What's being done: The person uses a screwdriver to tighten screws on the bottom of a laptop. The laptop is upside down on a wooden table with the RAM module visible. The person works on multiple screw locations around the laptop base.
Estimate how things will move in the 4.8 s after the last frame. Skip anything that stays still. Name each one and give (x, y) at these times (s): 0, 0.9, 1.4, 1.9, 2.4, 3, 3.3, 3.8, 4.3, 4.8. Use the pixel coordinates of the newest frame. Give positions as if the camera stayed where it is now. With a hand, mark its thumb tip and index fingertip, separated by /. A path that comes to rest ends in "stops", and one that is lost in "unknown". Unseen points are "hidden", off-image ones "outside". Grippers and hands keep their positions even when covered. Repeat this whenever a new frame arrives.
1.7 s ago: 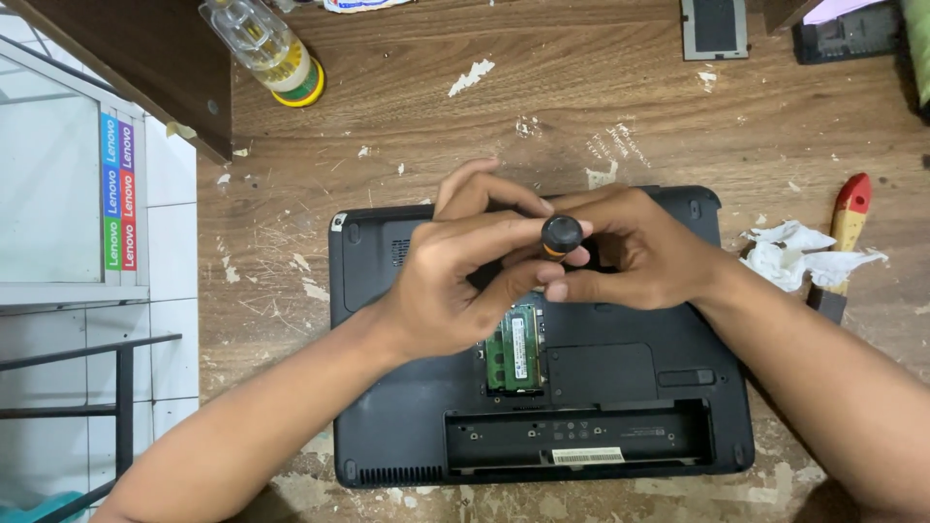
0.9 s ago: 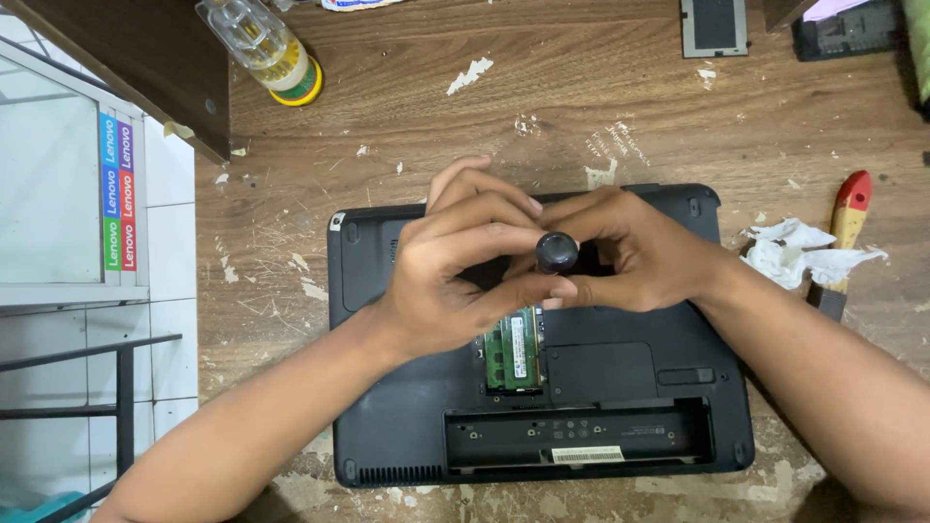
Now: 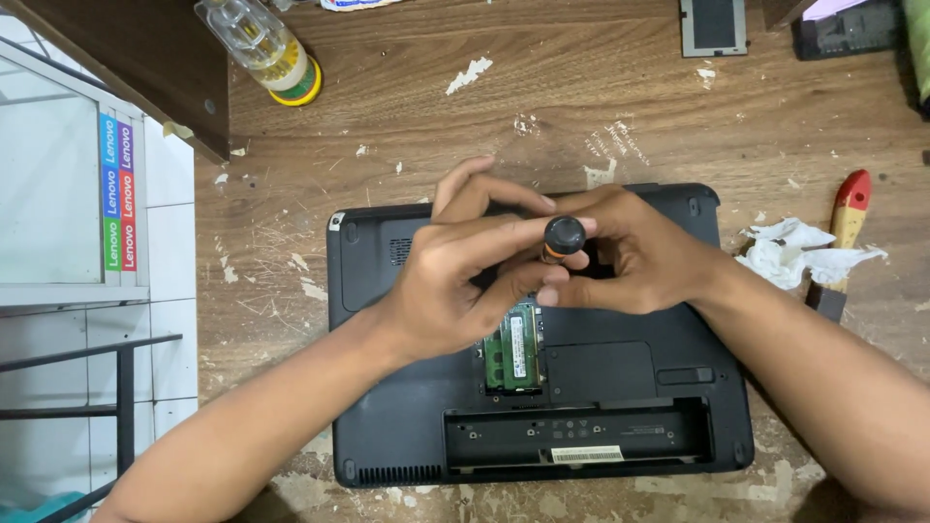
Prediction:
black and orange screwdriver: (561, 244) (545, 237) (549, 228) (557, 240) (548, 245) (560, 248) (558, 259) (544, 245) (539, 248) (528, 264)
left hand: (559, 269)/(569, 226) (564, 265)/(538, 227) (554, 251)/(556, 187) (553, 262)/(557, 196) (557, 276)/(584, 215) (559, 273)/(578, 216) (573, 287)/(546, 261) (555, 273)/(539, 255) (569, 286)/(543, 250) (570, 297)/(549, 246)
right hand: (535, 295)/(546, 284) (526, 303)/(540, 270) (548, 279)/(538, 268) (543, 286)/(508, 252) (538, 283)/(574, 281) (536, 289)/(523, 276) (529, 315)/(533, 278) (526, 302)/(555, 275) (535, 287)/(563, 269) (539, 295)/(554, 279)

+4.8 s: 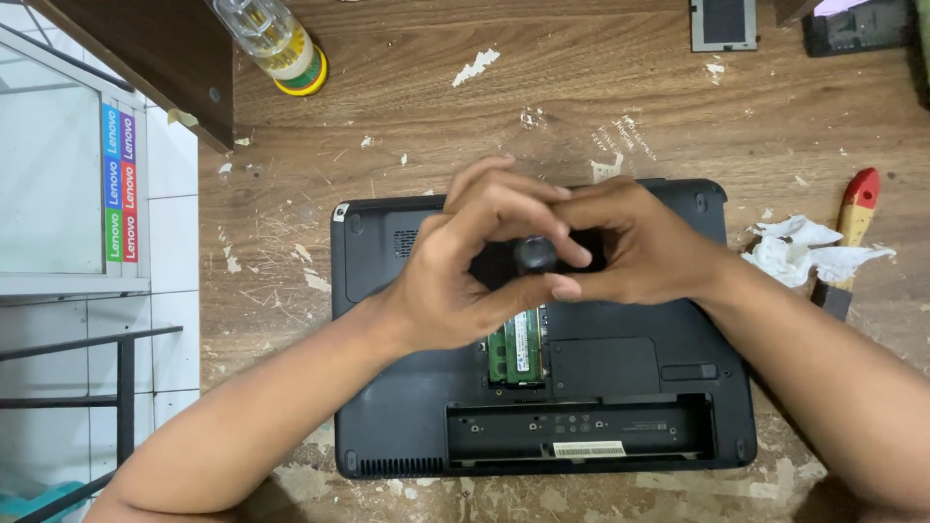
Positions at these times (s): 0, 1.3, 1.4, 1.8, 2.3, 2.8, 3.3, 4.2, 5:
black and orange screwdriver: (535, 257) (564, 232) (575, 232) (548, 236) (568, 244) (550, 231) (568, 241) (559, 244) (552, 234)
left hand: (577, 291)/(557, 239) (568, 258)/(554, 223) (563, 252)/(563, 224) (565, 264)/(561, 228) (568, 266)/(568, 247) (563, 257)/(569, 217) (565, 264)/(566, 242) (575, 280)/(561, 245) (560, 262)/(583, 205)
right hand: (545, 289)/(559, 273) (538, 294)/(567, 264) (546, 287)/(538, 267) (531, 298)/(555, 265) (543, 293)/(547, 267) (552, 284)/(523, 240) (550, 286)/(519, 251) (538, 291)/(573, 267) (544, 274)/(585, 273)

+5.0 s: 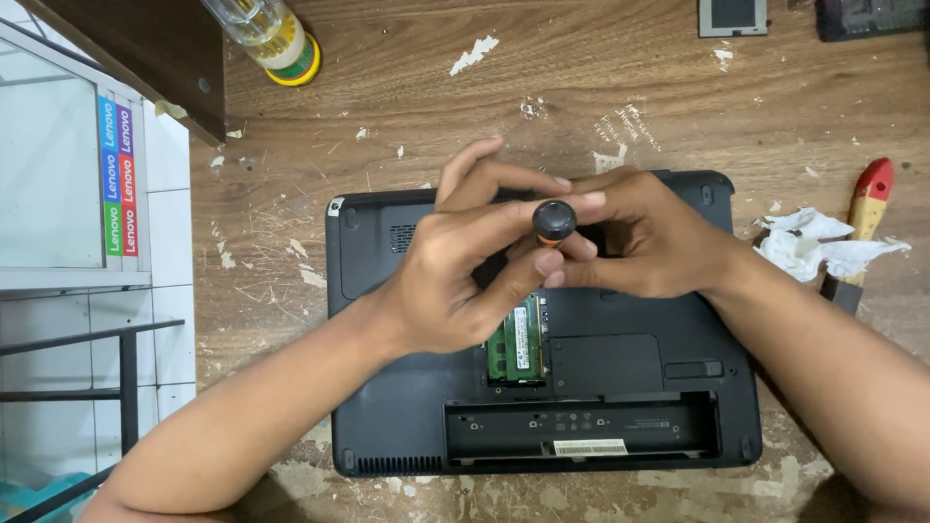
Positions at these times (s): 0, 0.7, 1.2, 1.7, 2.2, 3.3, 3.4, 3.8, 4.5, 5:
left hand: (560, 260)/(584, 199) (566, 267)/(550, 242) (563, 252)/(561, 229) (557, 254)/(556, 231) (560, 256)/(572, 234) (560, 270)/(581, 213) (578, 281)/(555, 249) (575, 284)/(561, 242) (558, 263)/(572, 231) (559, 263)/(580, 231)
right hand: (544, 271)/(587, 270) (532, 293)/(568, 268) (533, 289)/(564, 260) (539, 284)/(554, 260) (547, 282)/(528, 252) (542, 283)/(531, 254) (540, 288)/(579, 265) (537, 289)/(575, 269) (547, 279)/(533, 258) (541, 270)/(553, 269)

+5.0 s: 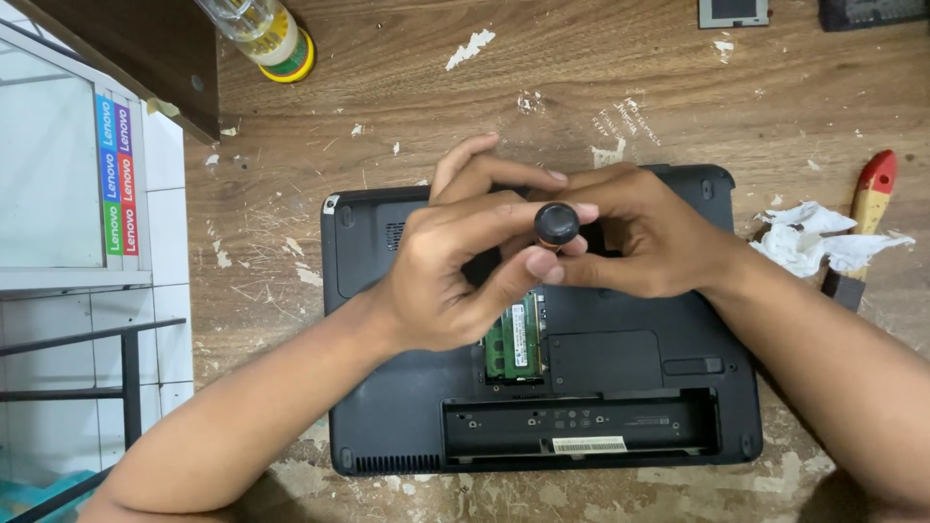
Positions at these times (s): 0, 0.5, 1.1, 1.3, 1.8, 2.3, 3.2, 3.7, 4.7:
left hand: (555, 260)/(576, 228) (553, 265)/(575, 217) (552, 269)/(547, 243) (550, 249)/(556, 228) (561, 264)/(584, 211) (546, 252)/(572, 239) (547, 241)/(564, 221) (562, 255)/(578, 229) (555, 271)/(559, 252)
right hand: (537, 268)/(549, 266) (535, 277)/(534, 254) (527, 299)/(570, 260) (539, 287)/(525, 265) (540, 276)/(539, 270) (539, 273)/(563, 268) (534, 282)/(558, 256) (535, 294)/(520, 246) (530, 298)/(564, 269)

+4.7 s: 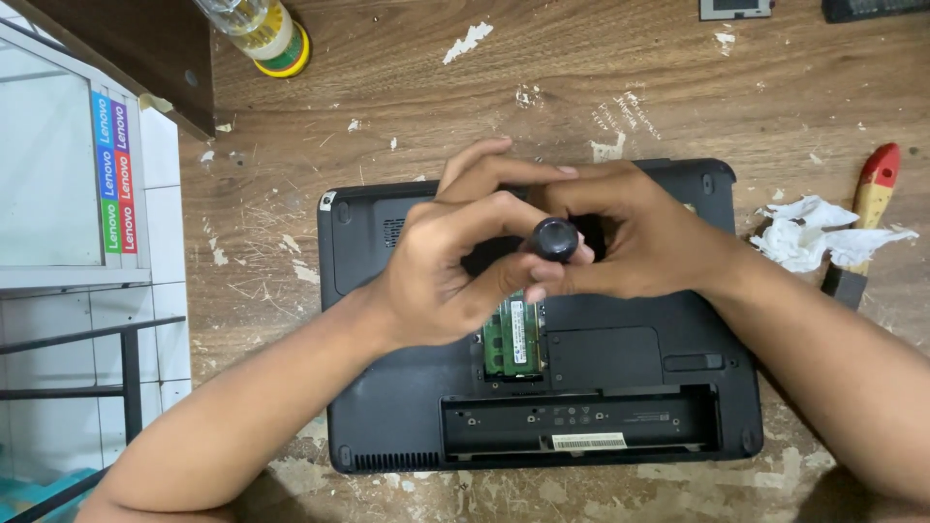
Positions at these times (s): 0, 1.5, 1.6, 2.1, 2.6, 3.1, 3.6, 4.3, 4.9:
black and orange screwdriver: (554, 243) (545, 229) (542, 225) (561, 230) (557, 227) (546, 228) (537, 234) (562, 250) (568, 239)
left hand: (554, 267)/(558, 248) (541, 255)/(567, 234) (537, 251)/(576, 223) (556, 251)/(564, 227) (549, 246)/(565, 230) (539, 248)/(568, 239) (531, 256)/(589, 231) (577, 309)/(557, 239) (550, 249)/(550, 228)
right hand: (529, 295)/(563, 266) (520, 294)/(560, 260) (534, 300)/(519, 254) (537, 292)/(555, 262) (545, 280)/(522, 249) (546, 279)/(520, 251) (534, 266)/(562, 276) (539, 297)/(534, 259) (537, 294)/(530, 255)

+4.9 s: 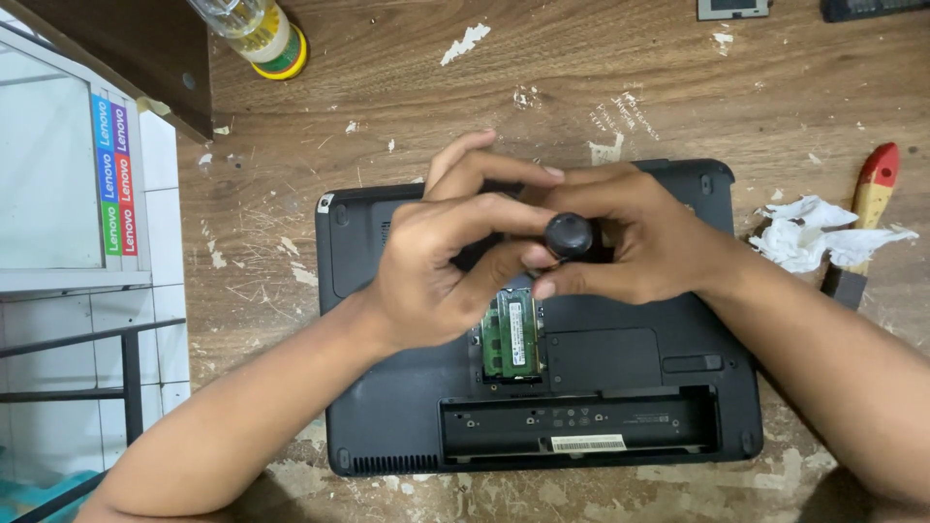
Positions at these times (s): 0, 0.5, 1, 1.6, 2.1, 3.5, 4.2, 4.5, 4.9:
black and orange screwdriver: (567, 241) (549, 245) (542, 232) (536, 236) (535, 227) (530, 234) (549, 235) stops
left hand: (548, 251)/(548, 230) (555, 268)/(557, 252) (538, 255)/(550, 241) (524, 261)/(580, 232) (542, 257)/(566, 224) (550, 255)/(537, 238) (550, 266)/(562, 222) (537, 255)/(572, 229) (541, 252)/(565, 216)
right hand: (536, 295)/(529, 257) (530, 294)/(540, 270) (525, 295)/(525, 257) (539, 280)/(540, 274) (539, 274)/(543, 268) (527, 286)/(545, 265) (527, 277)/(539, 250) (536, 277)/(517, 256) (535, 271)/(521, 255)

